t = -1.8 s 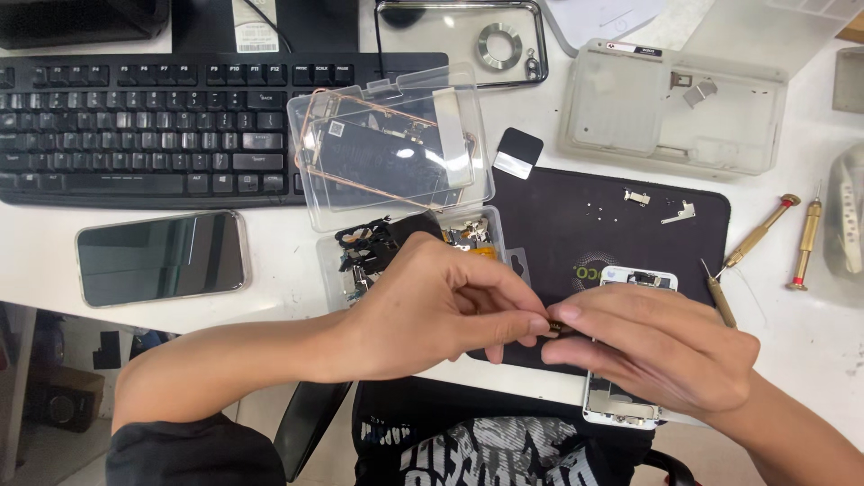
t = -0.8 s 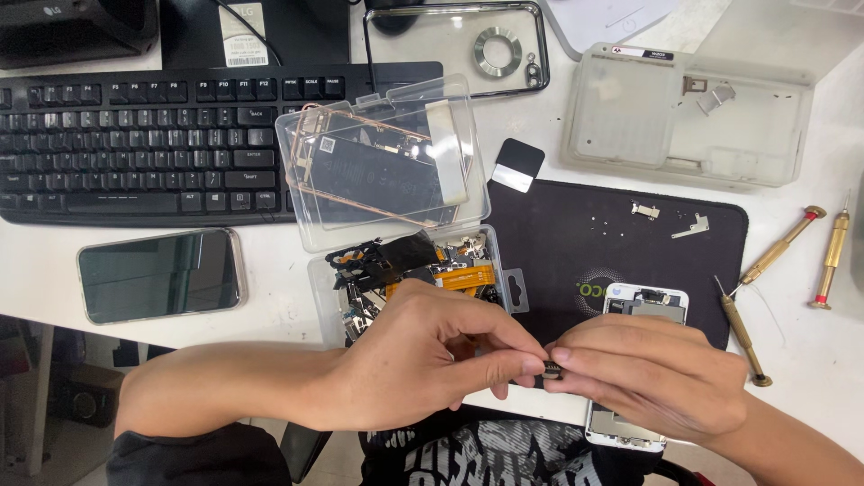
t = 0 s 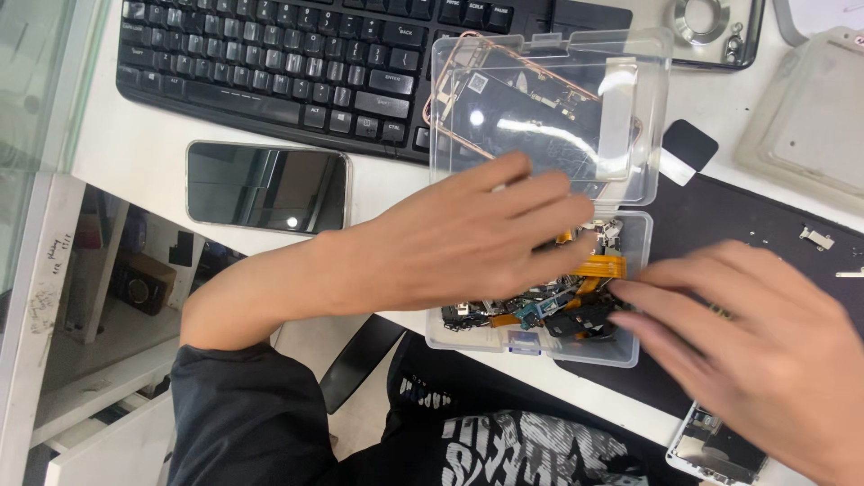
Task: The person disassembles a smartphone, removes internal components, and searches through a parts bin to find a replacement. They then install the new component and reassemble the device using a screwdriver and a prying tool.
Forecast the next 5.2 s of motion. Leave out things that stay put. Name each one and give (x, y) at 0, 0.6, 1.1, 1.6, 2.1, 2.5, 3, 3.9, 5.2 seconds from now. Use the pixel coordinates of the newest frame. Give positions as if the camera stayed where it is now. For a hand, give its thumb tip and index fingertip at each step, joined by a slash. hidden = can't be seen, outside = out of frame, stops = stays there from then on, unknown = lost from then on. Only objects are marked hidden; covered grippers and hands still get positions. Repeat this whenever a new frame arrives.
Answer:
bunch of orange flex cables and black phone parts: (574, 259) (554, 249) (540, 242) (551, 249) (524, 241) (537, 237) (564, 248) (551, 242) (501, 231)
left hand: (523, 249)/(549, 232) (516, 263)/(539, 229) (475, 245)/(501, 205) (478, 271)/(525, 213) (528, 309)/(547, 288) (527, 287)/(560, 260) (533, 257)/(532, 247) (505, 272)/(541, 212) (484, 286)/(505, 245)
right hand: (624, 323)/(626, 282) (554, 323)/(561, 281) (584, 294)/(586, 270) (596, 275)/(602, 245) (578, 304)/(583, 286) (612, 277)/(609, 254) (633, 311)/(634, 280) (615, 284)/(599, 254) (531, 326)/(489, 306)

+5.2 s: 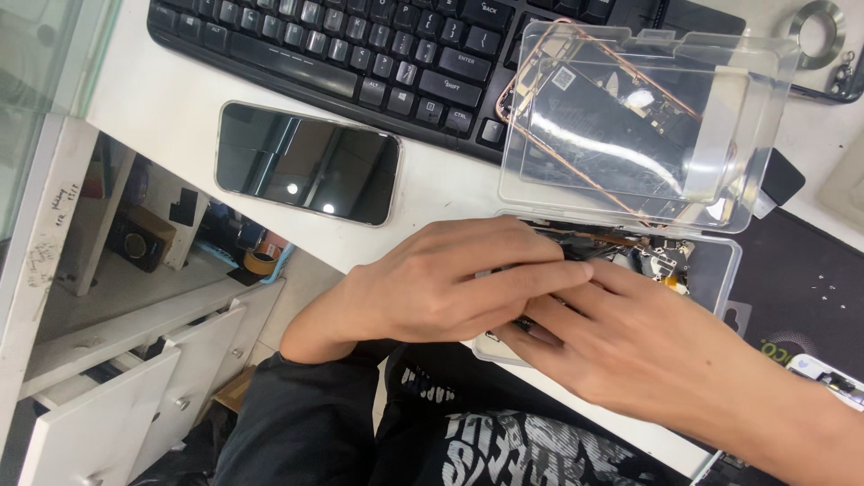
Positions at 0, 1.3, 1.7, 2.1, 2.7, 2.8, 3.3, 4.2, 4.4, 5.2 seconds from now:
bunch of orange flex cables and black phone parts: (581, 248) hidden hidden (637, 270) (635, 123) (627, 112) (640, 114) (676, 117) stops
black plastic loudspeaker housing: hidden hidden hidden hidden hidden hidden hidden (648, 290) (638, 286) (640, 129)
left hand: (541, 301)/(580, 263) (532, 256)/(553, 231) (525, 277)/(536, 257) (557, 312)/(582, 255) (561, 107)/(556, 60) (547, 83)/(546, 40) (571, 126)/(573, 19) (557, 314)/(585, 294) (581, 278)/(578, 260) (559, 297)/(614, 272)
right hand: (572, 343)/(531, 318) (572, 339)/(566, 278) (631, 331)/(594, 281) (688, 270)/(690, 235) (699, 120)/(692, 76) (706, 102)/(699, 59) (706, 105)/(704, 48) (675, 326)/(682, 293) (680, 283)/(684, 249) (716, 165)/(715, 115)

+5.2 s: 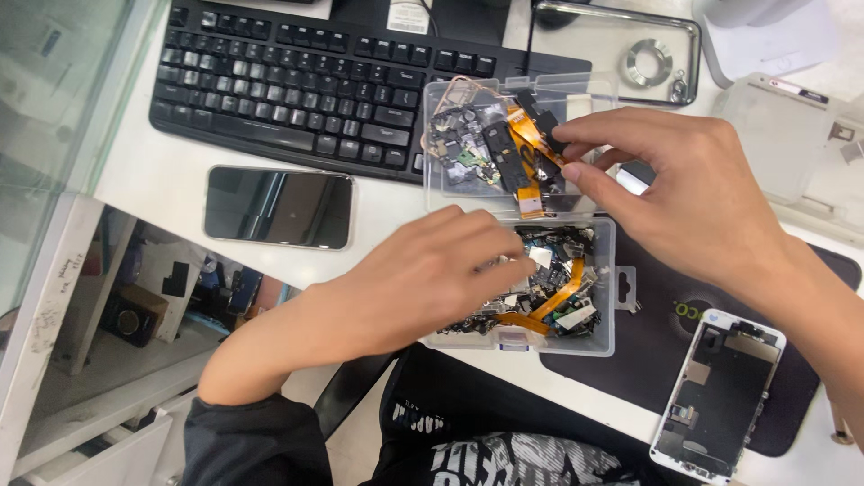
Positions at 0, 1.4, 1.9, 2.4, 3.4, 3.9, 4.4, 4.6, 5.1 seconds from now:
black rectangular vibration motor: hidden hidden hidden (503, 202) (485, 193) (476, 189) stops
small metal-plated phone part: hidden hidden hidden hidden (546, 197) (529, 233) (487, 167) (471, 141) (471, 141)
long bent orange flex cable: (558, 298) (558, 298) (558, 298) (558, 298) (558, 298) (558, 298) (536, 307) (544, 310) (544, 310)
small white metal strip: (575, 317) (575, 317) (575, 317) (575, 317) (575, 317) (575, 317) (568, 302) (565, 296) (514, 254)
left hand: (482, 288)/(517, 260) (488, 302)/(512, 281) (476, 278)/(473, 256) (492, 224)/(502, 182) (542, 236)/(539, 171) (522, 244)/(524, 202) (507, 183)/(514, 125) (541, 266)/(546, 224) (513, 267)/(511, 240)
right hand: (576, 171)/(568, 136) (582, 276)/(578, 246) (584, 314)/(548, 251) (570, 293)/(557, 256) (571, 196)/(558, 178) (557, 238)/(542, 208) (593, 322)/(560, 303) (570, 312)/(559, 286) (563, 287)/(543, 252)

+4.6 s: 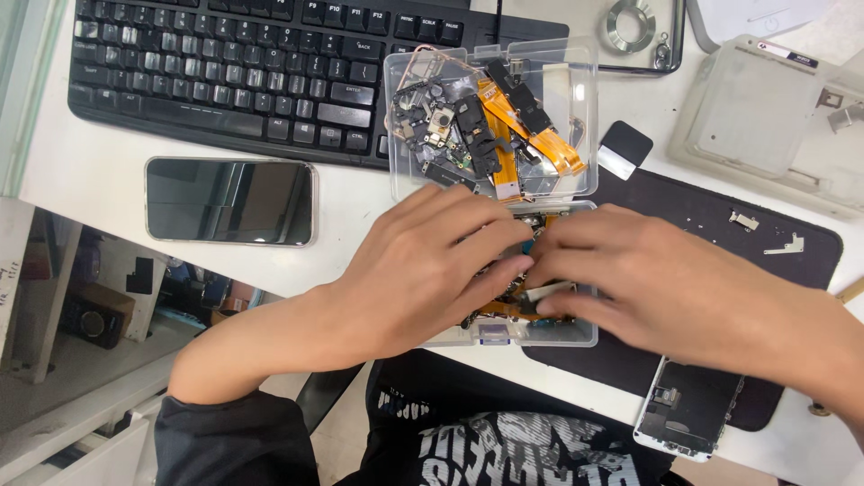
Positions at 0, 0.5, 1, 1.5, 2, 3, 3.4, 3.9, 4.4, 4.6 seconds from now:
long bent orange flex cable: (520, 308) (520, 308) (545, 264) (537, 255) hidden hidden hidden hidden hidden (534, 236)
small white metal strip: (547, 290) (491, 248) (514, 241) (514, 241) hidden hidden hidden hidden hidden hidden
left hand: (519, 264)/(522, 221) (489, 264)/(487, 235) (509, 326)/(524, 297) (447, 313)/(491, 277) (461, 298)/(482, 267) (501, 303)/(499, 264) (459, 297)/(494, 260) (491, 282)/(500, 253) (504, 285)/(506, 252) (519, 308)/(529, 266)
right hand: (552, 308)/(540, 281) (544, 284)/(522, 246) (590, 307)/(587, 297) (553, 303)/(551, 285) (536, 320)/(537, 274) (556, 280)/(540, 264) (553, 296)/(544, 290) (539, 287)/(535, 289) (537, 295)/(540, 287) (558, 291)/(558, 277)

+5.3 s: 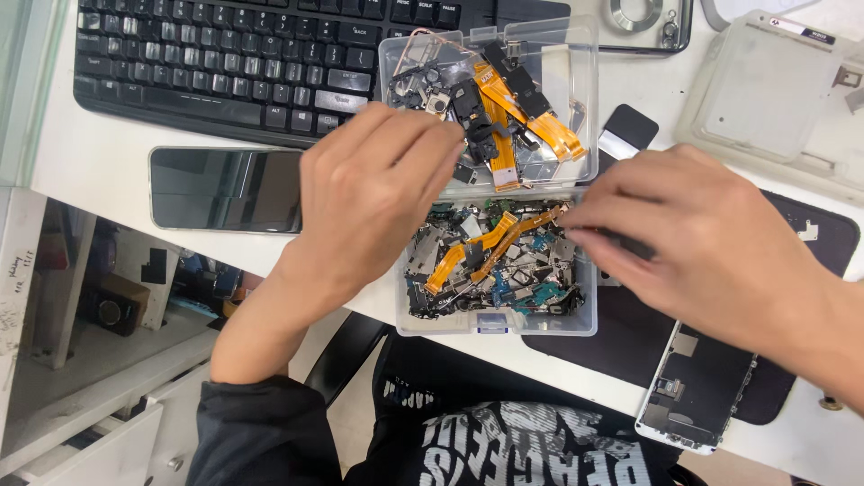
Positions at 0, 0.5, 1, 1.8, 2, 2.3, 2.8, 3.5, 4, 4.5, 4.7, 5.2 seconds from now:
small black earpiece speaker: hidden hidden hidden (524, 263) (529, 265) (532, 264) (537, 261) (544, 258) (554, 248) (551, 258) (550, 262) (576, 249)
long bent orange flex cable: (513, 236) (537, 222) stops
left hand: (459, 158)/(456, 143) (483, 229)/(492, 211) (437, 169)/(456, 135) (528, 289)/(520, 256) (520, 281)/(522, 252) (533, 286)/(529, 233) (535, 258)/(535, 242) (536, 284)/(538, 240) (538, 254)/(543, 236) (521, 259)/(529, 236) (537, 279)/(545, 244) (553, 256)/(558, 241)
right hand: (585, 244)/(578, 219) (576, 257)/(575, 230) (543, 261)/(527, 253) (543, 264)/(551, 256) (546, 264)/(556, 253) (551, 252)/(560, 240) (559, 258)/(568, 247) (566, 265)/(569, 256) (567, 257)/(569, 251) (570, 261)/(575, 256) (570, 264)/(576, 259) (603, 249)/(600, 240)

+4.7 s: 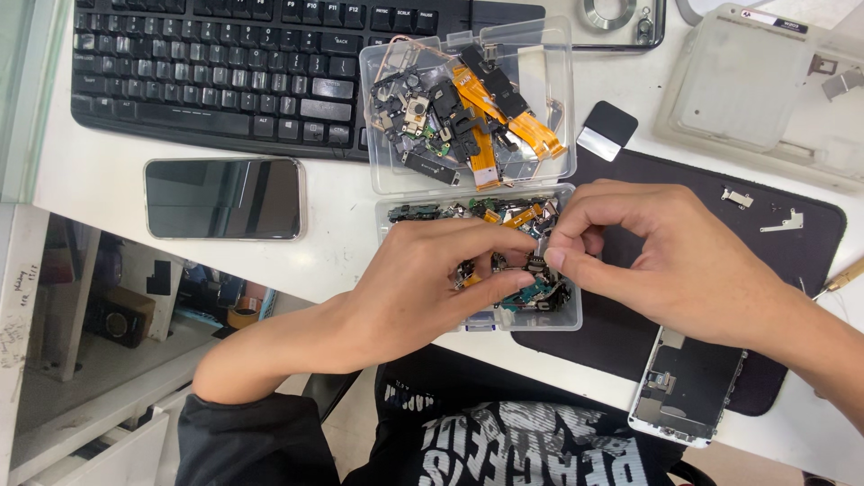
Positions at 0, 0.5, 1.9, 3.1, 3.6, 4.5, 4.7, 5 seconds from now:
small black earpiece speaker: (537, 265) (560, 251) (607, 316) (646, 373) (717, 435) hidden hidden hidden
left hand: (523, 282)/(530, 247) (538, 258)/(543, 244) (581, 323)/(598, 304) (625, 375)/(634, 357) (693, 429)/(700, 407) (679, 415)/(753, 395) (694, 407)/(748, 392) (729, 393)/(756, 381)
right hand: (557, 266)/(564, 261) (586, 250)/(585, 242) (604, 329)/(631, 286) (651, 384)/(664, 353) (711, 439)/(735, 418) (717, 382)/(742, 327) (726, 382)/(745, 333) (720, 387)/(733, 331)

